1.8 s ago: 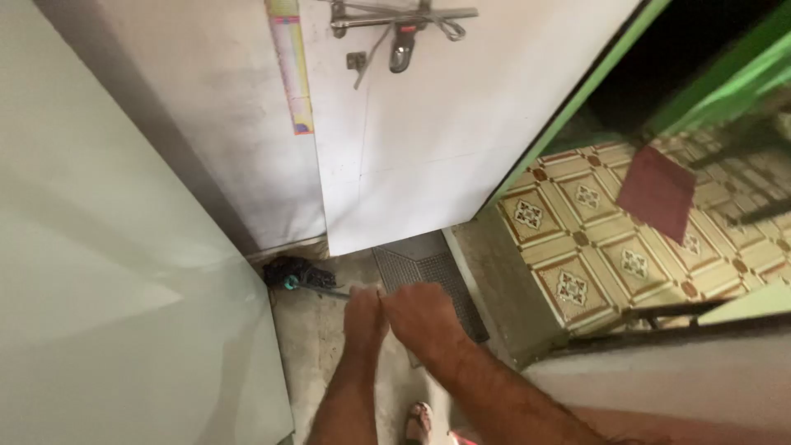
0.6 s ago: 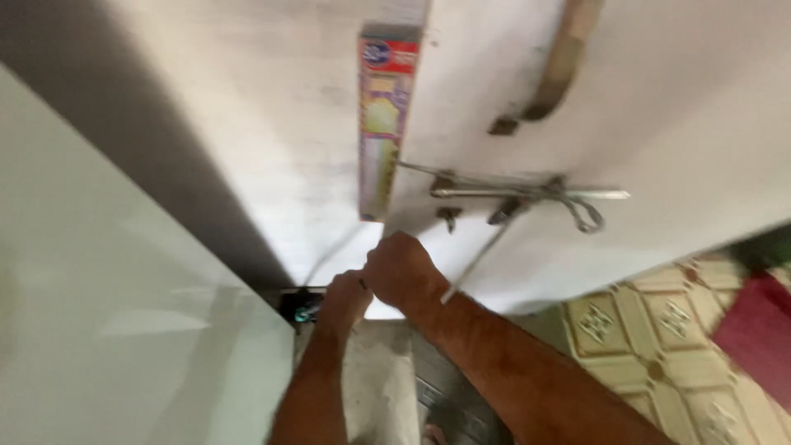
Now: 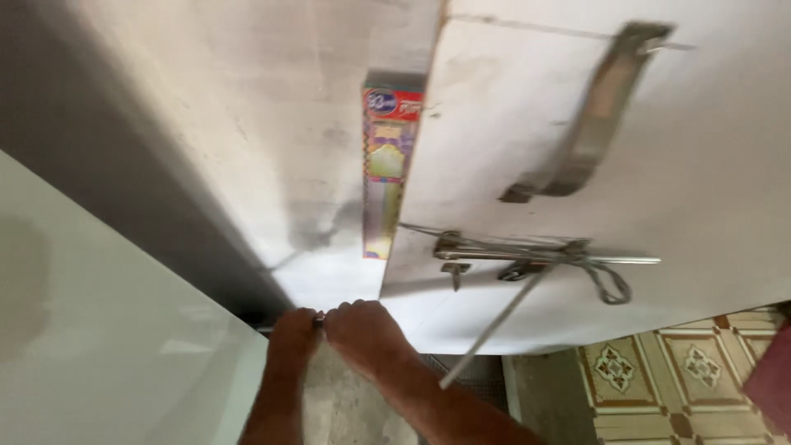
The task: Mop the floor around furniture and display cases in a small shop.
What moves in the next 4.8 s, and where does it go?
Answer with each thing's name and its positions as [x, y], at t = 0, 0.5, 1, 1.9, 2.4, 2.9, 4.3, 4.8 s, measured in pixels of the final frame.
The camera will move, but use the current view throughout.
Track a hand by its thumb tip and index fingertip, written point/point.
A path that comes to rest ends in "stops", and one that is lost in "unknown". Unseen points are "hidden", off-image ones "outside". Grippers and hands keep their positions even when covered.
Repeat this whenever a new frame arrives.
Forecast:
black string mop with teal collar: [266, 330] [227, 329] [216, 340] [204, 343] [209, 344] [204, 348] [330, 372] outside
left hand: [322, 317]/[315, 326] [273, 331]/[271, 330] [274, 346]/[265, 341] [278, 324]/[265, 322] [279, 318]/[276, 324] [274, 308]/[277, 316] [419, 339]/[409, 342] [457, 443]/[447, 435]
right hand: [347, 335]/[351, 326] [274, 343]/[275, 336] [268, 367]/[276, 353] [249, 346]/[259, 339] [223, 327]/[247, 330] [244, 302]/[268, 307] [398, 370]/[399, 346] outside

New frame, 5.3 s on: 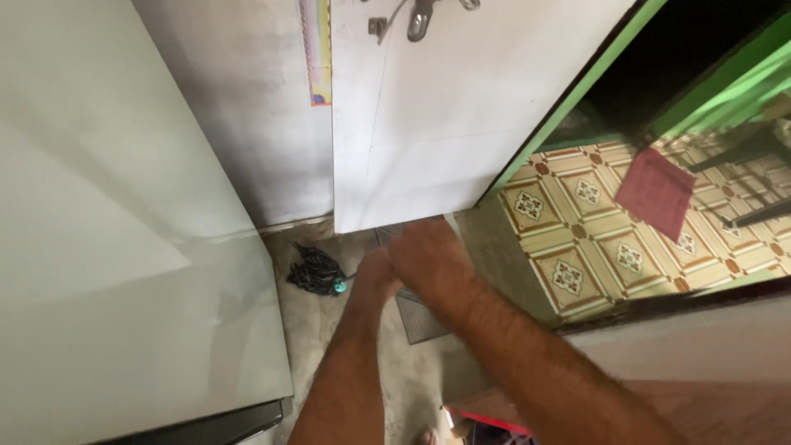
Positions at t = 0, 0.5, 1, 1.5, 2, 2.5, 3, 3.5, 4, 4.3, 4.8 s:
black string mop with teal collar: [344, 283] [396, 281] [336, 309] [401, 291] [331, 344] [336, 391] [386, 349] [349, 378] [414, 365] [379, 402] [452, 409]
left hand: [409, 268]/[400, 266] [460, 306]/[452, 310] [413, 322]/[399, 323] [457, 318]/[453, 319] [413, 361]/[402, 355] [416, 343]/[398, 365] [450, 343]/[443, 352] [437, 365]/[430, 369] [488, 349]/[477, 356] [477, 368]/[465, 372] [526, 370]/[520, 377]
right hand: [413, 264]/[415, 263] [476, 334]/[475, 337] [436, 335]/[438, 341] [471, 357]/[469, 352] [435, 387]/[433, 385] [442, 393]/[423, 419] [490, 395]/[486, 431] [518, 354]/[517, 397] [512, 366]/[521, 414] [561, 339]/[567, 383] [582, 361]/[577, 414]

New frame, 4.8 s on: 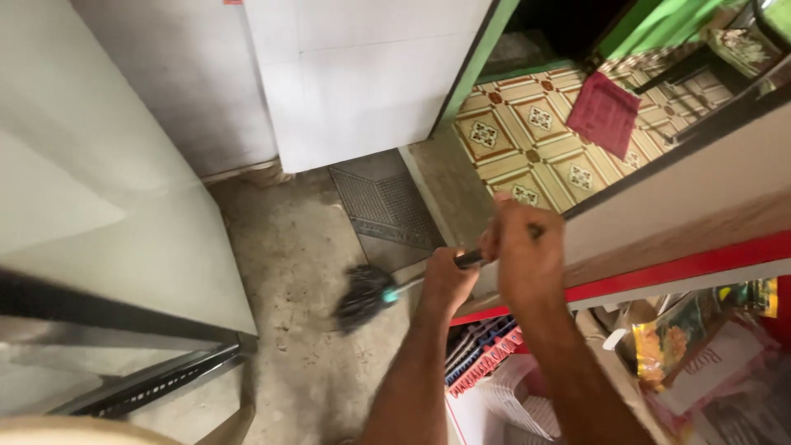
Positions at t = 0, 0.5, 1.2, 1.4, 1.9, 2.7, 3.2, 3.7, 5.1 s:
black string mop with teal collar: [402, 288] [414, 304] [404, 323] [409, 320] [347, 350] [348, 390] [357, 417] [348, 436] outside
left hand: [474, 257]/[470, 267] [496, 268]/[478, 281] [478, 290]/[472, 298] [490, 314]/[473, 313] [423, 306]/[415, 305] [436, 311]/[433, 289] [439, 333]/[437, 305] [436, 359]/[432, 321] [423, 419]/[424, 420]
right hand: [504, 195]/[503, 244] [503, 214]/[511, 261] [517, 240]/[515, 294] [484, 286]/[490, 329] [429, 260]/[423, 277] [375, 330]/[384, 321] [391, 365]/[395, 354] [383, 437]/[395, 421] outside

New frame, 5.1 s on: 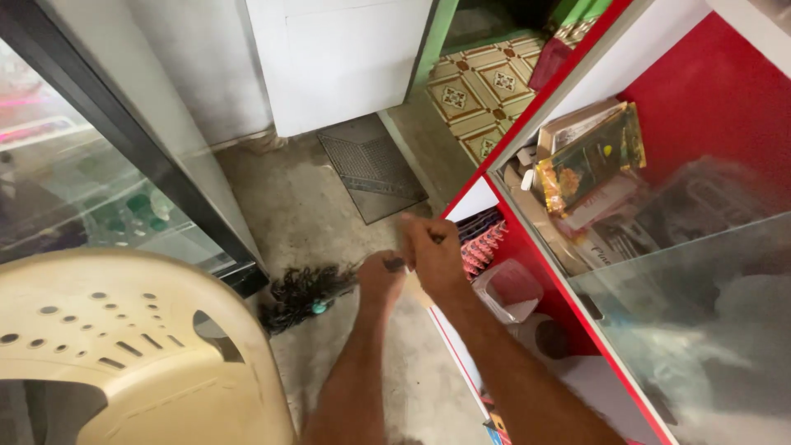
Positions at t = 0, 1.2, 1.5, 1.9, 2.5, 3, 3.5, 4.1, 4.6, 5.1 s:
black string mop with teal collar: [334, 298] [447, 333] [409, 376] [375, 392] [381, 407] [430, 380] outside outside outside outside
left hand: [403, 257]/[405, 263] [497, 311]/[488, 309] [471, 313]/[455, 328] [438, 326]/[432, 332] [457, 358]/[444, 362] [486, 363]/[479, 364] [451, 409]/[444, 413] outside outside outside
right hand: [406, 219]/[416, 252] [509, 322]/[507, 342] [487, 302]/[494, 337] [460, 309]/[466, 347] [486, 341]/[488, 376] [502, 380]/[500, 414] [511, 420]/outside outside outside outside

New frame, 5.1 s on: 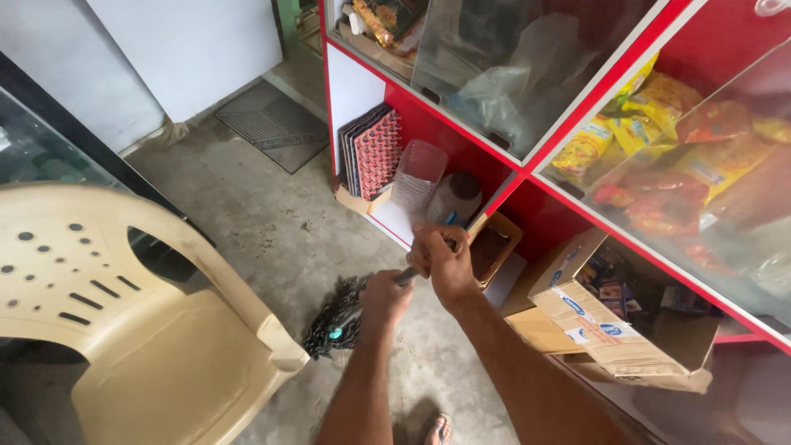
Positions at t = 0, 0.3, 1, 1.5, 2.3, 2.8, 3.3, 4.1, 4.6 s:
black string mop with teal collar: [345, 325] [361, 309] [364, 303] [401, 283] [404, 292] [404, 292] [341, 306] [306, 293] [298, 289]
left hand: [412, 275]/[407, 282] [417, 274]/[418, 278] [429, 276]/[421, 286] [443, 280]/[450, 286] [466, 292]/[457, 292] [466, 293]/[458, 297] [407, 298]/[408, 299] [370, 261]/[368, 263] [364, 252]/[364, 260]
right hand: [421, 228]/[433, 259] [419, 235]/[424, 264] [431, 247]/[437, 277] [423, 286]/[417, 293] [486, 271]/[482, 309] [484, 277]/[470, 289] [456, 268]/[461, 301] [383, 209]/[389, 245] [369, 196]/[376, 232]

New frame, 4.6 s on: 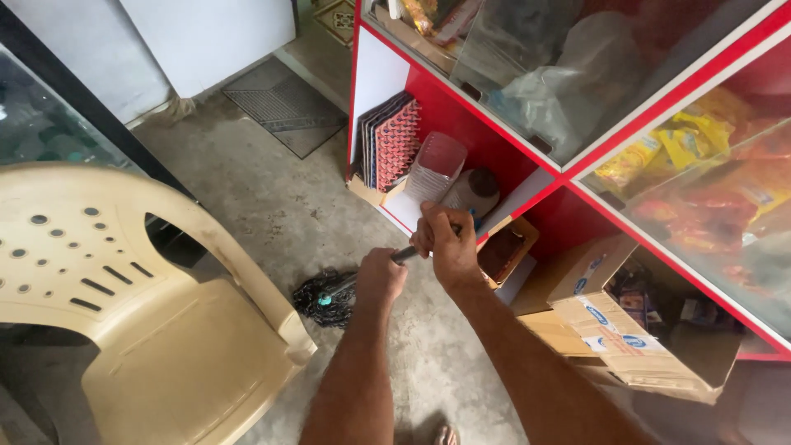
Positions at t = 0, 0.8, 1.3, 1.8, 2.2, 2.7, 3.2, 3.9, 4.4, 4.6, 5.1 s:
black string mop with teal collar: [337, 292] [341, 261] [252, 183] [212, 162] [218, 160] [220, 154] [235, 167] [202, 143] [191, 146] stops
cream plastic armchair: [136, 315] [136, 315] [136, 315] [136, 315] [136, 315] [136, 315] [136, 315] [136, 315] [131, 321] [133, 327] [141, 344]
left hand: [400, 254]/[398, 262] [376, 217]/[374, 221] [309, 167]/[310, 174] [272, 152]/[271, 154] [260, 136]/[261, 144] [257, 135]/[261, 144] [267, 140]/[268, 148] [238, 201]/[219, 201] [245, 230]/[210, 241] [238, 213]/[205, 227] [252, 231]/[226, 248]
right hand: [428, 203]/[432, 242] [389, 148]/[398, 170] [313, 92]/[330, 121] [267, 57]/[284, 85] [238, 51]/[259, 72] [241, 47]/[262, 68] [226, 50]/[255, 66] [167, 80]/[204, 100] [146, 85]/[186, 102] [151, 89]/[191, 105] [137, 94]/[172, 111]

